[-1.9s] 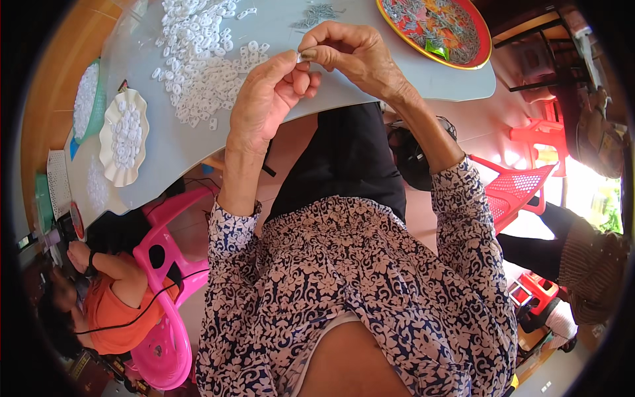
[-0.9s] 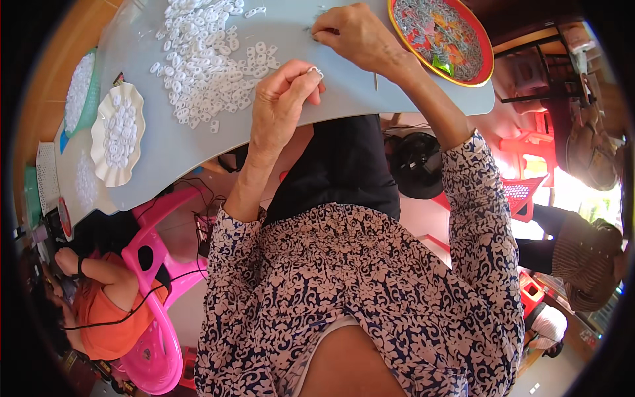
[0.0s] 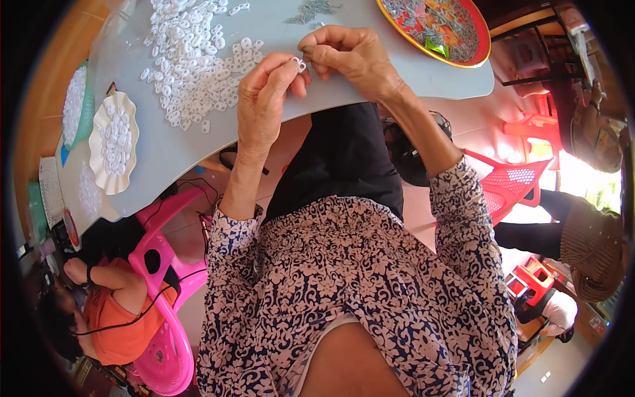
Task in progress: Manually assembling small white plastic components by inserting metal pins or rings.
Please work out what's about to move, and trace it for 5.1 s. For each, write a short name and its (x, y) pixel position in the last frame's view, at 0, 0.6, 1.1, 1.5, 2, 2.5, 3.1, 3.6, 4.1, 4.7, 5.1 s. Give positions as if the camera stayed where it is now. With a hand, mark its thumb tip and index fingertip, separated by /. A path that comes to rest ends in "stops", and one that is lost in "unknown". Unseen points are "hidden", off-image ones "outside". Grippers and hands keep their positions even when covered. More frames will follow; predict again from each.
left hand: (291, 63)/(304, 68) (294, 61)/(305, 65) (298, 61)/(307, 66) (300, 63)/(309, 71) (300, 61)/(308, 68) (302, 65)/(311, 72) (299, 62)/(308, 67) (299, 59)/(308, 64) (236, 39)/(244, 27) (245, 35)/(244, 29) (272, 28)/(283, 32)
right hand: (309, 49)/(304, 51) (312, 49)/(307, 38) (315, 53)/(308, 45) (311, 52)/(308, 58) (307, 51)/(308, 58) (306, 55)/(309, 61) (312, 49)/(308, 55) (307, 52)/(306, 59) (307, 50)/(306, 55) (301, 56)/(301, 58) (307, 51)/(302, 49)

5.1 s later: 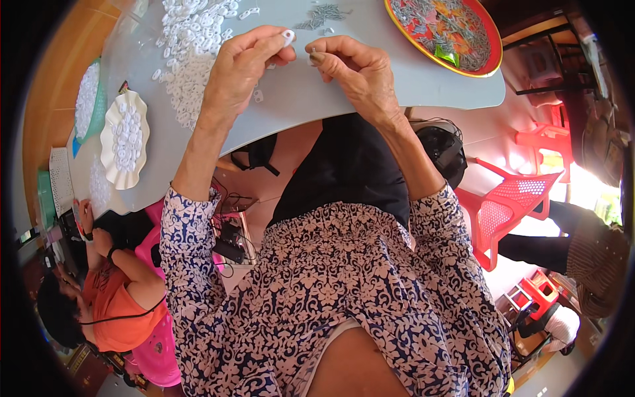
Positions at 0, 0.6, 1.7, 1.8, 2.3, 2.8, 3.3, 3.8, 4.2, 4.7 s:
white plastic cover piece: (288, 37) (301, 41) (312, 49) (310, 52) (312, 59) (314, 62) (316, 66) (315, 62) stops
left hand: (280, 34)/(292, 37) (294, 38)/(300, 55) (304, 49)/(305, 66) (300, 48)/(304, 63) (300, 51)/(299, 71) (301, 55)/(302, 74) (305, 60)/(301, 79) (304, 56)/(303, 78) (302, 56)/(303, 79) (306, 53)/(308, 68)
right hand: (315, 57)/(310, 55) (316, 58)/(317, 42) (314, 61)/(311, 44) (307, 65)/(307, 46) (305, 71)/(308, 56) (307, 73)/(315, 60) (310, 76)/(320, 68) (322, 64)/(313, 59) (325, 58)/(316, 56) (311, 72)/(315, 57)

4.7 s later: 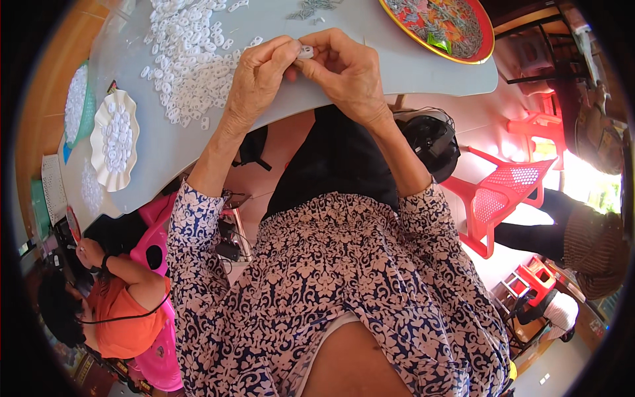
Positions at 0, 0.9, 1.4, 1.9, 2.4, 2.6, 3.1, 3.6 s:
left hand: (295, 43)/(298, 59) (303, 40)/(304, 59) (286, 44)/(288, 63) (299, 63)/(301, 84) (314, 71)/(309, 92) (314, 73)/(315, 94) (318, 77)/(318, 96) (320, 78)/(313, 98)
right hand: (301, 62)/(304, 47) (311, 51)/(310, 41) (316, 49)/(310, 43) outside outside outside outside outside

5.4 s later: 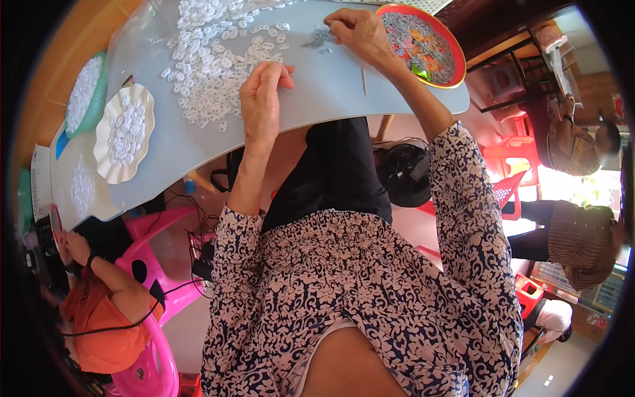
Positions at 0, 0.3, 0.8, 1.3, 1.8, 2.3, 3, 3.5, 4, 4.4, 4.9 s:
white plastic base piece: hidden hidden hidden hidden hidden hidden (305, 73) (309, 81) (317, 89) stops
left hand: (274, 66)/(288, 77) (301, 82)/(306, 95) (307, 93)/(307, 103) (310, 95)/(314, 104) (314, 93)/(312, 103) (312, 88)/(314, 98) (304, 75)/(307, 84) (308, 81)/(312, 88) (314, 89)/(313, 95) (316, 91)/(315, 97) (317, 94)/(315, 101)
right hand: (332, 24)/(328, 22) (343, 30)/(338, 27) (333, 53)/(328, 51) (304, 37)/(299, 36) (290, 49)/(291, 47) (291, 53)/(291, 48) (313, 73)/(308, 66) (318, 78)/(313, 79) (325, 50)/(326, 49) (328, 41)/(325, 40) (312, 46)/(311, 47)

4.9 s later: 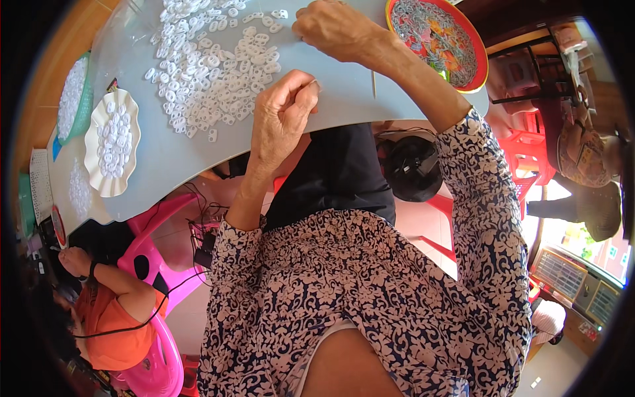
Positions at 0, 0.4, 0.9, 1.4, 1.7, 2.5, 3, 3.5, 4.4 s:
white plastic base piece: (316, 85) (306, 80) (308, 72) (311, 76) (309, 75) (313, 75) (311, 72) (313, 72) hidden
left hand: (315, 86)/(313, 93) (302, 80)/(307, 86) (302, 69)/(310, 76) (305, 74)/(312, 77) (306, 75)/(312, 78) (312, 76)/(314, 83) (312, 76)/(315, 80) (313, 74)/(317, 80) (264, 63)/(264, 51)
right hand: (309, 30)/(308, 31) (310, 49)/(312, 47) (320, 68)/(314, 65) (323, 66)/(316, 52) (320, 69)/(316, 52) (320, 67)/(317, 71) (323, 58)/(319, 68) (321, 61)/(315, 68) (323, 61)/(318, 63)

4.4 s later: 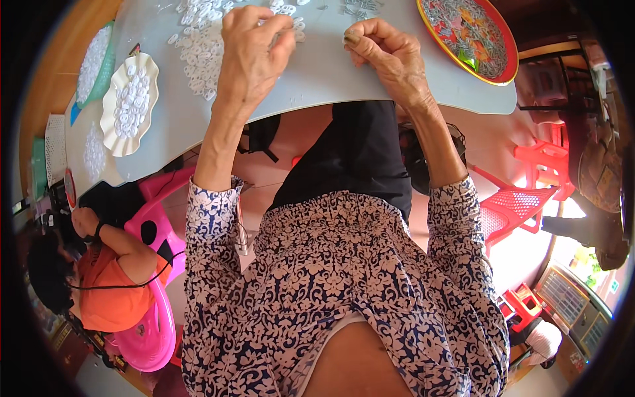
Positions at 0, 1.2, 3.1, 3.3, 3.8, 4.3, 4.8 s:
white plastic base piece: hidden hidden (341, 38) (342, 40) (345, 43) (350, 46) (350, 49)
white plastic cover piece: hidden (329, 31) (342, 29) (343, 33) (348, 38) (352, 42) (351, 45)
left hand: (290, 35)/(291, 24) (333, 39)/(329, 26) (333, 22)/(335, 36) (334, 24)/(334, 40) (338, 26)/(336, 48) (341, 32)/(339, 51) (338, 33)/(334, 54)
right hand: (351, 37)/(346, 39) (355, 35)/(347, 35) (338, 44)/(338, 24) (336, 48)/(339, 28) (339, 49)/(348, 37) (345, 51)/(353, 44) (343, 53)/(353, 49)

